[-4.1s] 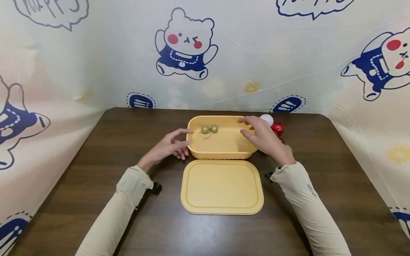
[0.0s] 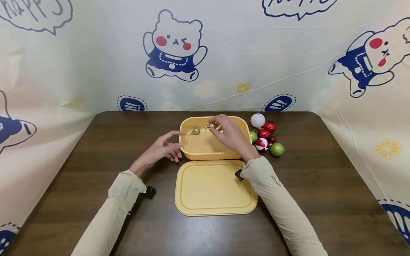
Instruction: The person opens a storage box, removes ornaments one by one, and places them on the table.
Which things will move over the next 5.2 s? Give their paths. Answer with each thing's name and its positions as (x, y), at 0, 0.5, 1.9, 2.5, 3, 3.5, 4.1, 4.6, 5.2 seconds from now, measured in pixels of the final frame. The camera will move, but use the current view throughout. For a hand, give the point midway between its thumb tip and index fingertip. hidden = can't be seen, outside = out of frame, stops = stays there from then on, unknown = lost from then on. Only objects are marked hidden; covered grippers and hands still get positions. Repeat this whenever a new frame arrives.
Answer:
small gold ball ornament: (211, 127) (222, 131) (255, 132) (275, 128) (279, 132) (275, 135) stops
right hand: (203, 126) (213, 132) (247, 133) (266, 128) (275, 131) (272, 135) (274, 128) (267, 125) (255, 128)

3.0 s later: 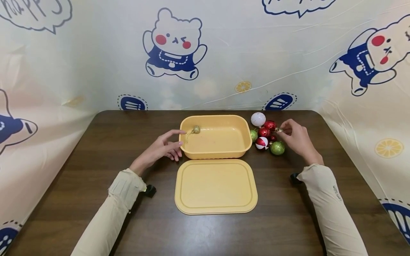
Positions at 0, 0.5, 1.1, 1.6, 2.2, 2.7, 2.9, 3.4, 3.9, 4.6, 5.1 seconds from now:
small gold ball ornament: (197, 129) (197, 129) (197, 129) (197, 129) (197, 129) (197, 129) (197, 129) (197, 129) (197, 129) (200, 136) (205, 136)
right hand: (275, 130) (273, 134) (274, 127) (267, 124) (255, 127) (233, 131) (222, 130) (204, 128) (189, 128) (191, 138) (194, 138)

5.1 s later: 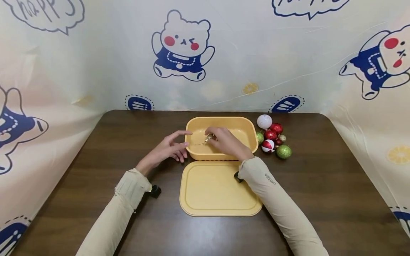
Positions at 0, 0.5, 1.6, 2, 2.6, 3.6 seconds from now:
small gold ball ornament: (211, 137) (210, 133) (265, 134) (283, 133) (288, 141) hidden
right hand: (200, 139) (201, 133) (257, 133) (274, 132) (282, 140) (283, 142)

